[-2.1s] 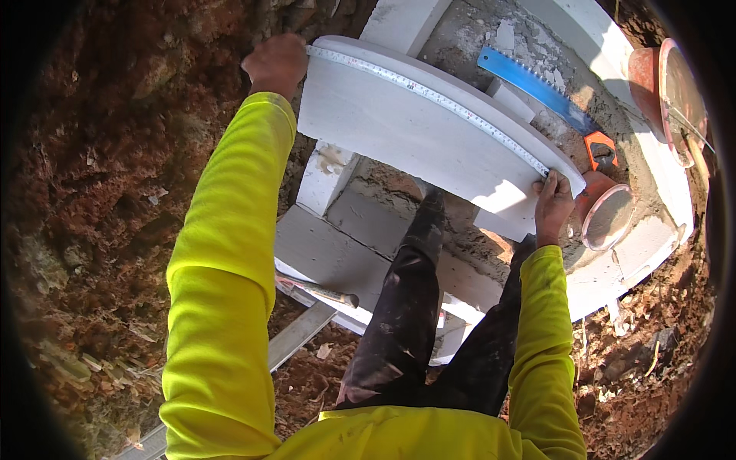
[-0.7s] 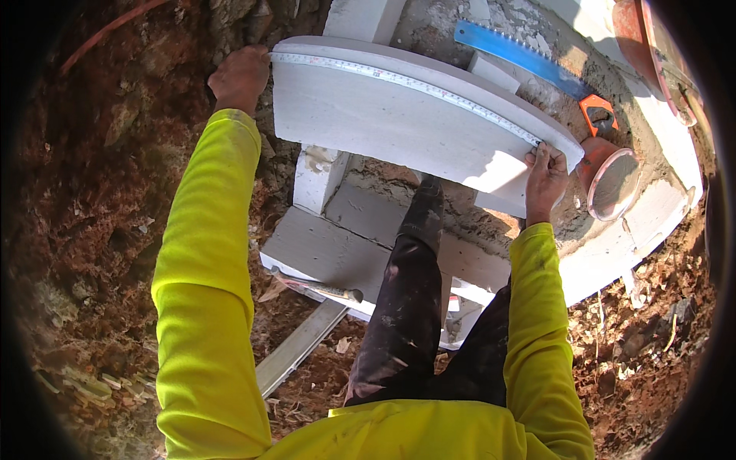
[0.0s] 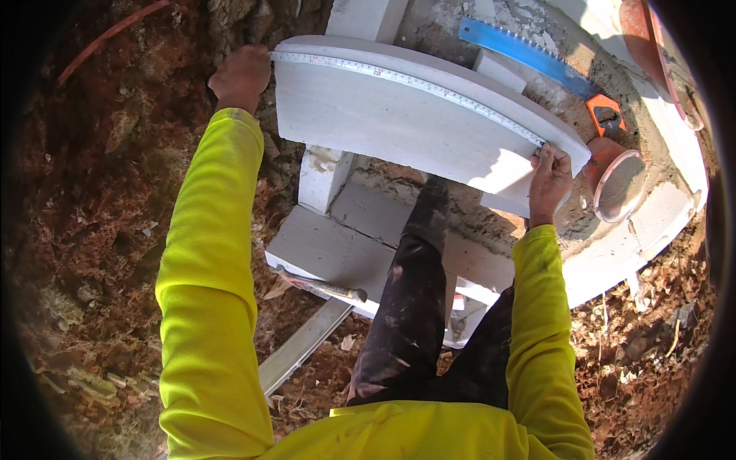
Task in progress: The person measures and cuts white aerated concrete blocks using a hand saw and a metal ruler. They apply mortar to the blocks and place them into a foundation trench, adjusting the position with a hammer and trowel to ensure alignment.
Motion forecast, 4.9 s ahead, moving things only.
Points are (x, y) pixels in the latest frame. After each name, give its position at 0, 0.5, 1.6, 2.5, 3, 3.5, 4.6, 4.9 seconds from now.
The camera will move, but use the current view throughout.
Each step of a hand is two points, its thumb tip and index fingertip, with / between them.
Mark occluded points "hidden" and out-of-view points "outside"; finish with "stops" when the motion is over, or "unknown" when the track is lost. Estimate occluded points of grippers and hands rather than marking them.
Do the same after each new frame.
white tape measure: (408, 80) (408, 80) (420, 80) (419, 81) (407, 114) (392, 161) stops
left hand: (265, 56)/(262, 50) (267, 57)/(260, 51) (254, 53)/(247, 53) (254, 57)/(246, 60) (257, 76)/(251, 80) (270, 127)/(267, 129) (258, 137)/(254, 138) (257, 133)/(250, 134)
right hand: (544, 146)/(544, 149) (547, 144)/(545, 146) (547, 135)/(544, 139) (542, 140)/(542, 140) (523, 177)/(523, 178) (509, 208)/(510, 207) (495, 206)/(495, 205) (493, 205)/(493, 203)

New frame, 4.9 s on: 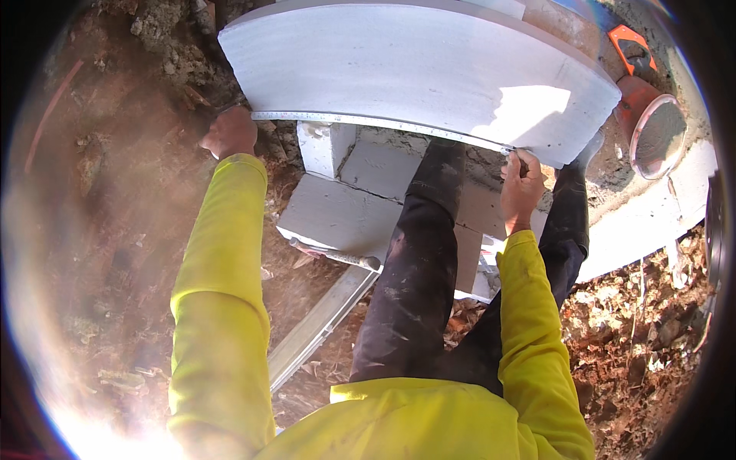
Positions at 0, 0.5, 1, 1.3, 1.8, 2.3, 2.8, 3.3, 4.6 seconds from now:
white tape measure: (379, 122) (389, 119) (388, 128) (429, 170) (496, 171) hidden hidden hidden hidden
blue hand saw with orange handle: (589, 14) (589, 14) (589, 14) (589, 14) (589, 14) (589, 14) outside (613, 30) (626, 291)
orange mortar bucket: (650, 129) (650, 129) (650, 129) (650, 129) (650, 129) (650, 129) (650, 129) (650, 129) (602, 111)
left hand: (236, 119)/(233, 121) (242, 121)/(236, 119) (242, 119)/(238, 121) (279, 179)/(278, 153) (500, 207)/(499, 115) unknown
right hand: (509, 155)/(510, 152) (515, 147)/(518, 146) (509, 162)/(511, 160) (572, 199)/(572, 191) (631, 150)/(638, 131) (612, 49)/(620, 41) (607, 52)/(615, 45) (634, 98)/(642, 90) (563, 386)/(563, 386)

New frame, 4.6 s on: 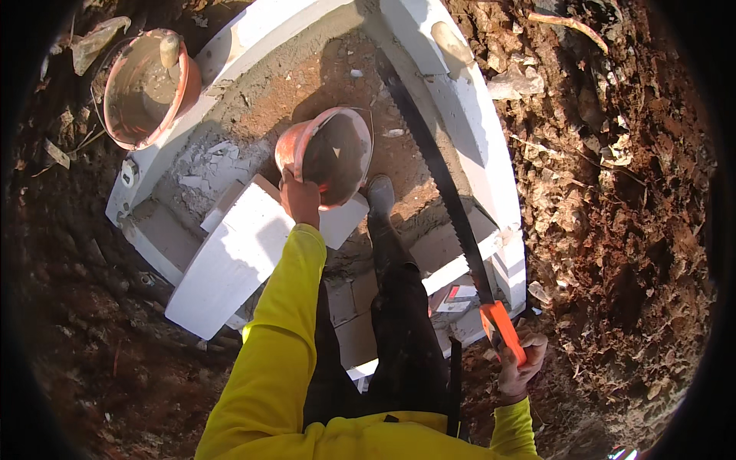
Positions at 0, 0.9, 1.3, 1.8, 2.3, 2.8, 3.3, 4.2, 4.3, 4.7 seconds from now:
blue hand saw with orange handle: (454, 213) (501, 314) (514, 317) (484, 344) (347, 392) (390, 353) (272, 293) (264, 292) (265, 300) (260, 297)
right hand: (509, 348)/(523, 343) (488, 369)/(496, 355) (488, 372)/(495, 363) (469, 406)/(494, 387) (398, 451)/(411, 436) (428, 441)/(435, 438) (313, 370)/(315, 362) (302, 372)/(299, 357) (303, 380)/(300, 366) (299, 373)/(296, 361)

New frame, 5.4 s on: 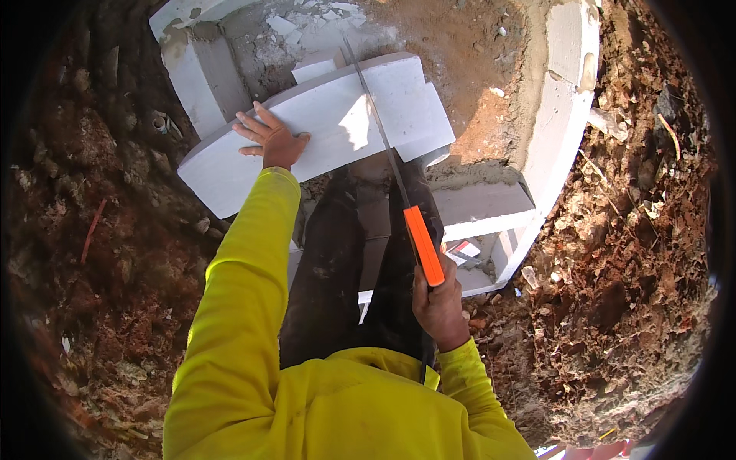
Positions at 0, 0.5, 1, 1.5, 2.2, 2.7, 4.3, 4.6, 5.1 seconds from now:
blue hand saw with orange handle: (393, 168) (399, 170) (379, 113) (379, 123) (366, 103) (380, 155) (380, 164) (367, 132) (386, 176)
right hand: (417, 271)/(432, 254) (425, 273)/(439, 260) (409, 204)/(422, 188) (401, 207)/(416, 194) (394, 181)/(407, 169) (413, 245)/(425, 231) (418, 260)/(430, 249) (406, 222)/(416, 211) (418, 258)/(427, 247)

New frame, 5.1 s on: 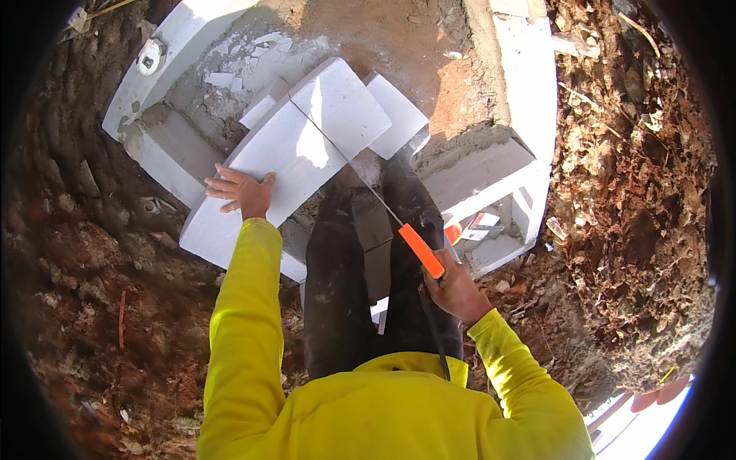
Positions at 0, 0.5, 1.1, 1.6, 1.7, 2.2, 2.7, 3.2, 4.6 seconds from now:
blue hand saw with orange handle: (366, 184) (393, 143) (373, 19) stops
orange mortar bucket with wire handle: hidden outside outside outside outside outside (487, 104) (461, 105) (465, 98)
trowel with wooden handle: hidden hidden outside outside outside outside (429, 93) (426, 107) (525, 182)
left hand: (271, 178)/(214, 172) (273, 176)/(215, 169) (267, 179)/(211, 172) (199, 44)/(154, 44) outside outside (473, 98)/(465, 106) (441, 81)/(435, 85) (400, 68)/(396, 62)
right hand: (414, 257)/(420, 244) (455, 243)/(461, 231) (453, 113)/(451, 94) (451, 256)/(455, 245) (445, 265)/(450, 255) (459, 267)/(466, 257) (493, 134)/(500, 122) (459, 132)/(462, 128) (526, 202)/(528, 199)

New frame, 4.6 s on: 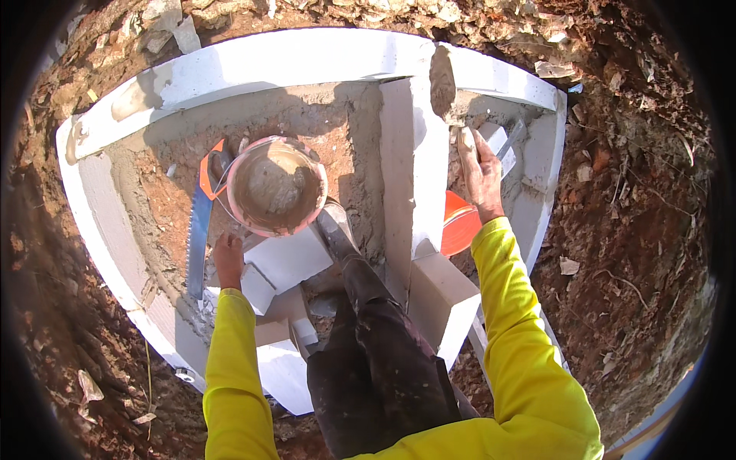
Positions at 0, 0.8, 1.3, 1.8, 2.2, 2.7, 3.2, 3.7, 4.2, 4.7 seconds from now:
trowel with wooden handle: (449, 103) (435, 88) (335, 189) (298, 182) (318, 216) (443, 122) (427, 130) (437, 92) (442, 197) (299, 169)
left hand: (237, 239)/(235, 233) (313, 357)/(302, 342) (347, 356)/(324, 341) (252, 222)/(246, 212) (274, 292)/(263, 278) (440, 364)/(440, 339) (441, 349)/(442, 328) (446, 343)/(447, 323) (444, 339)/(442, 321) (254, 215)/(250, 214)
right hand: (460, 149)/(463, 134) (456, 120)/(460, 96) (387, 226)/(381, 196) (301, 202)/(304, 197) (361, 233)/(350, 223) (468, 170)/(473, 151) (474, 155)/(466, 137) (480, 118)/(475, 102) (479, 218)/(471, 200) (321, 179)/(318, 167)

